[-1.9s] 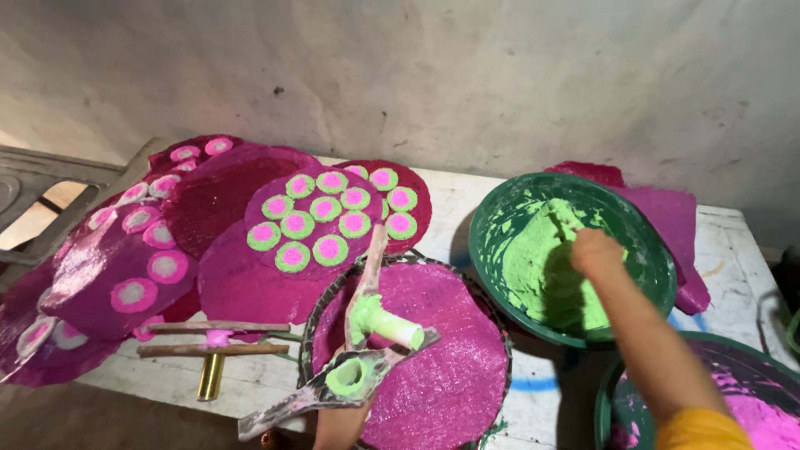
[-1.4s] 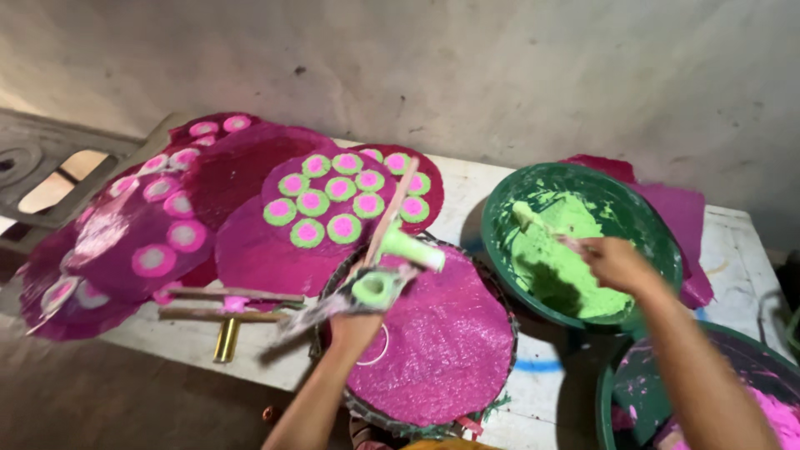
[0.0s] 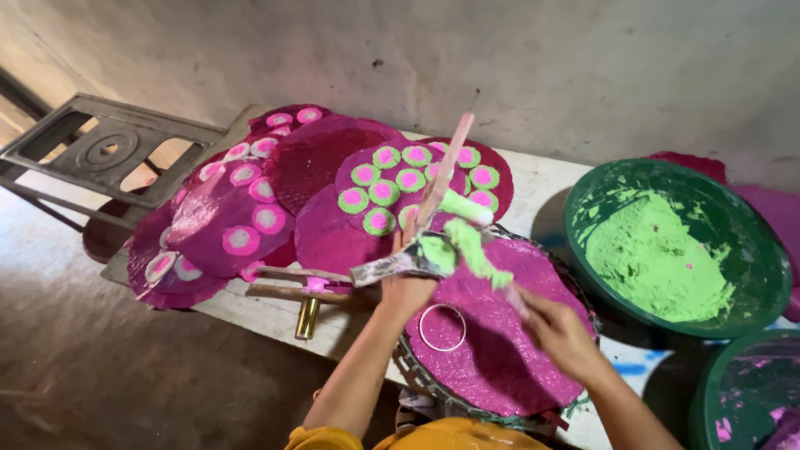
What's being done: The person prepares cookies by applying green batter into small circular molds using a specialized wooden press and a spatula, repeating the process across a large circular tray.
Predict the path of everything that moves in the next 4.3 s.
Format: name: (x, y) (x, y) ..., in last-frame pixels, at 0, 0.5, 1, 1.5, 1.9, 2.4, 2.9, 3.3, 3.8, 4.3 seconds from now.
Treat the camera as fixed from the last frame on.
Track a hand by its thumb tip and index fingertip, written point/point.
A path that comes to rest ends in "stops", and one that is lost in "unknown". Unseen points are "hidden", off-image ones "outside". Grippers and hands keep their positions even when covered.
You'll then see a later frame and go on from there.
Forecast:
wooden press with green batter: (431, 244) (449, 270) (451, 278) (445, 289) (468, 304) (440, 253) (451, 245) (490, 282) (513, 341) (514, 314)
wooden-handled spatula: (512, 294) (540, 302) (546, 293) (563, 321) (556, 331) (488, 319) (493, 315) (667, 272) stops
left hand: (441, 262)/(433, 234) (464, 272)/(452, 232) (459, 277)/(451, 244) (451, 309)/(449, 286) (463, 304)/(477, 309) (450, 261)/(431, 224) (454, 259)/(422, 219) (487, 327)/(497, 306) (486, 336)/(502, 325) (497, 341)/(500, 313)
right hand: (519, 316)/(511, 289) (536, 301)/(533, 303) (546, 295)/(541, 286) (572, 338)/(543, 307) (501, 334)/(493, 318) (495, 333)/(489, 298) (507, 338)/(500, 312) (624, 254)/(656, 196) (577, 365)/(580, 311) (574, 370)/(537, 316)

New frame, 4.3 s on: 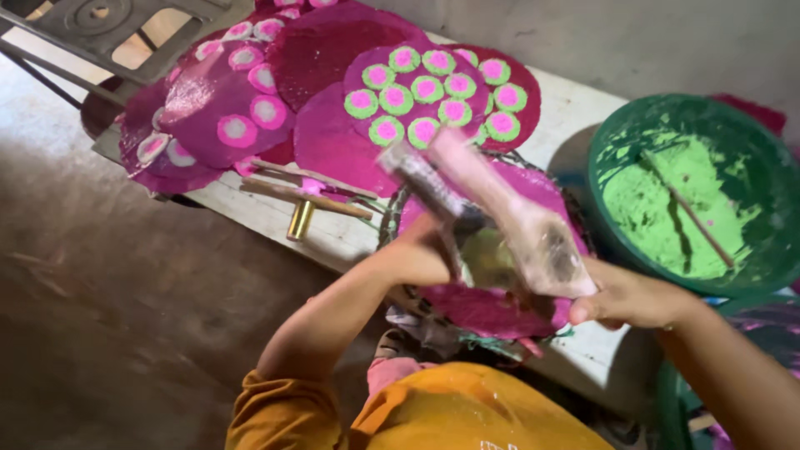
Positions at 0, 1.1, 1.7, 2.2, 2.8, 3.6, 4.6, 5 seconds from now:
wooden press with green batter: (506, 244) (566, 260) (472, 269) (450, 246) (451, 238) (567, 279) (470, 244) (426, 202)
white ring mold: hidden (433, 268) (433, 275) (433, 275) (433, 275) (435, 276) (428, 239) (428, 239)
left hand: (483, 269)/(491, 241) (423, 289)/(424, 277) (388, 188)/(421, 174) (367, 175)/(391, 176) (383, 167)/(404, 174) (427, 304)/(438, 233) (386, 146)/(440, 153) (356, 149)/(375, 156)
right hand: (557, 306)/(530, 249) (544, 332)/(544, 276) (538, 306)/(501, 329) (491, 263)/(501, 318) (486, 263)/(499, 297) (639, 314)/(579, 333) (535, 269)/(516, 296) (454, 212)/(472, 259)

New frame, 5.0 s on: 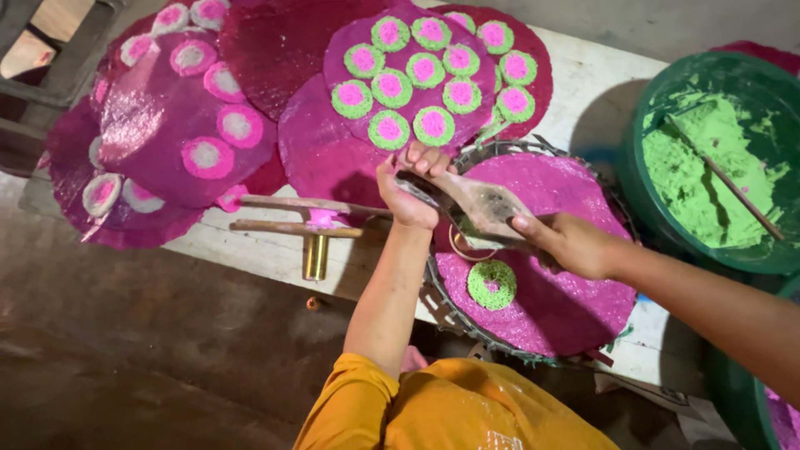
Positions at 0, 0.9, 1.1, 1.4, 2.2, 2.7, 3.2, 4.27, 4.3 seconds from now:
wooden press with green batter: (481, 210) (491, 223) (562, 219) (658, 235) (686, 307) (644, 282) (519, 257) (480, 212) (482, 214)
white ring mold: (474, 238) (474, 238) (474, 238) (480, 238) (474, 218) (476, 233) hidden (482, 246) (482, 246)
round woven tray with magenta liner: (531, 250) (531, 250) (531, 250) (531, 250) (541, 254) (543, 263) stops
left hand: (386, 160)/(410, 165) (409, 162)/(434, 173) (469, 195)/(473, 175) (481, 274)/(488, 195) (434, 253)/(416, 225) (470, 261)/(471, 257) (469, 176)/(484, 172) (417, 148)/(424, 168) (416, 151)/(422, 171)
right hand: (518, 220)/(534, 258) (539, 227)/(554, 262) (619, 235)/(611, 272) (714, 279)/(636, 277) (724, 363)/(640, 337) (682, 336)/(604, 319) (570, 254)/(550, 290) (523, 218)/(522, 232) (522, 220)/(520, 233)

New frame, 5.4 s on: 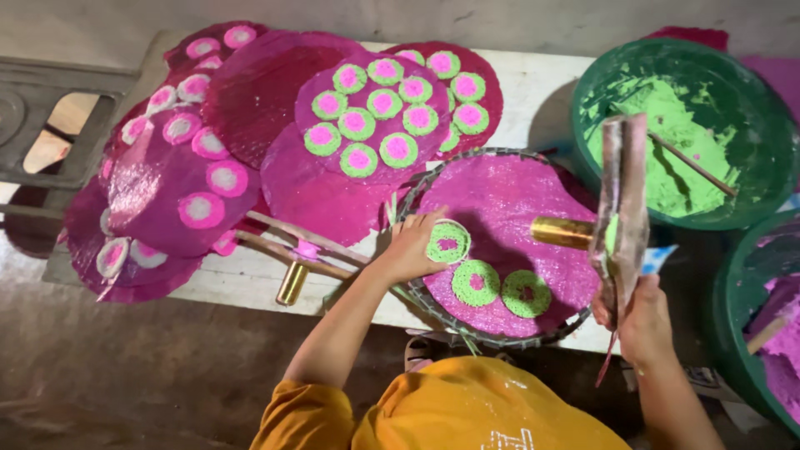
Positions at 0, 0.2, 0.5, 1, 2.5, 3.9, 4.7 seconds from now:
wooden press with green batter: (615, 234) (640, 239) (649, 245) (643, 245) (653, 248) (520, 346) (360, 254)
white ring mold: (446, 241) (445, 243) (444, 242) (445, 242) (445, 238) (493, 189) (493, 189)
left hand: (446, 270)/(444, 207) (456, 259)/(455, 209) (455, 254)/(464, 244) (456, 264)/(458, 257) (440, 258)/(462, 239) (507, 351)/(519, 324) (330, 281)/(361, 265)
right hand: (660, 281)/(601, 291) (684, 287)/(618, 292) (686, 294)/(621, 284) (677, 294)/(614, 298) (680, 299)/(620, 298) (601, 383)/(616, 320) (473, 211)/(466, 201)

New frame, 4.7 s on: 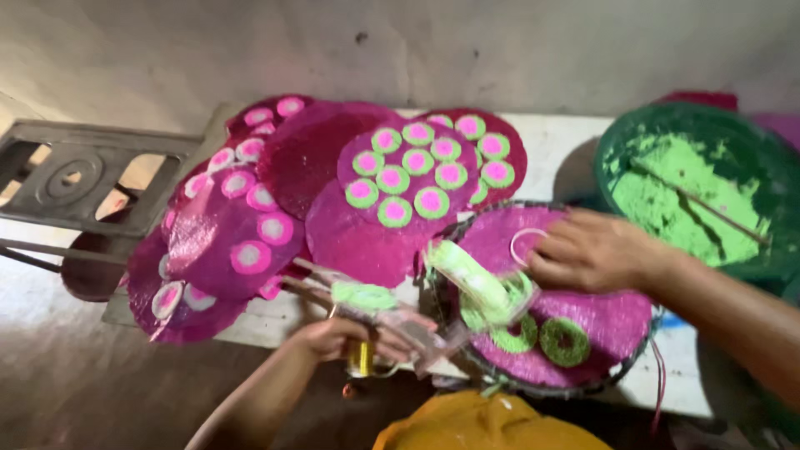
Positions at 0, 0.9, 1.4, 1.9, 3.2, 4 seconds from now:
wooden press with green batter: (419, 306) (382, 261) (512, 232) (554, 229) (596, 206) (559, 185)
wooden-handled spatula: (700, 201) (700, 201) (700, 201) (726, 196) (790, 172) (748, 236)
left hand: (386, 332)/(414, 319) (404, 285)/(402, 275) (528, 249)/(516, 226) (545, 269)/(566, 251) (608, 255)/(616, 225) (600, 200)/(548, 170)
right hand: (528, 267)/(522, 258) (493, 291)/(489, 281) (595, 247)/(572, 224) (754, 223)/(738, 212) (786, 188)/(771, 158) (749, 231)/(719, 209)

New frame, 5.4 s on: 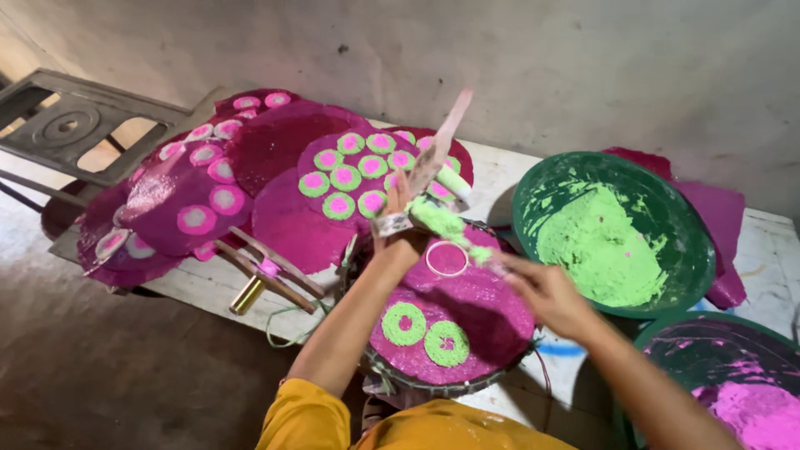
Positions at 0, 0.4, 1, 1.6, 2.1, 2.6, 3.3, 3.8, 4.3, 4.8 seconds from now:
wooden press with green batter: (422, 206) (382, 207) (368, 201) (388, 195) (388, 200) (402, 234) (443, 271) (402, 310) (387, 330) (518, 357)
wooden-handled spatula: (500, 266) (485, 220) (478, 228) (432, 247) (455, 241) (504, 240) (585, 238) stops
round woven tray with magenta liner: (440, 306) (440, 306) (440, 306) (440, 306) (440, 306) (440, 306) (440, 306) (440, 306) (440, 306) (444, 322)
left hand: (441, 208)/(395, 166) (418, 213)/(386, 161) (384, 219)/(368, 178) (402, 205)/(386, 177) (400, 203)/(379, 161) (399, 246)/(396, 231) (434, 311)/(451, 286) (407, 336)/(416, 320) (375, 360)/(399, 335) (360, 275)/(367, 258)
right hand: (512, 274)/(502, 253) (473, 225)/(475, 222) (474, 244)/(473, 227) (440, 260)/(438, 236) (465, 252)/(457, 240) (473, 251)/(457, 239) (504, 207)/(514, 156) (417, 307)/(403, 251) (399, 371)/(414, 312) (473, 416)/(502, 388)

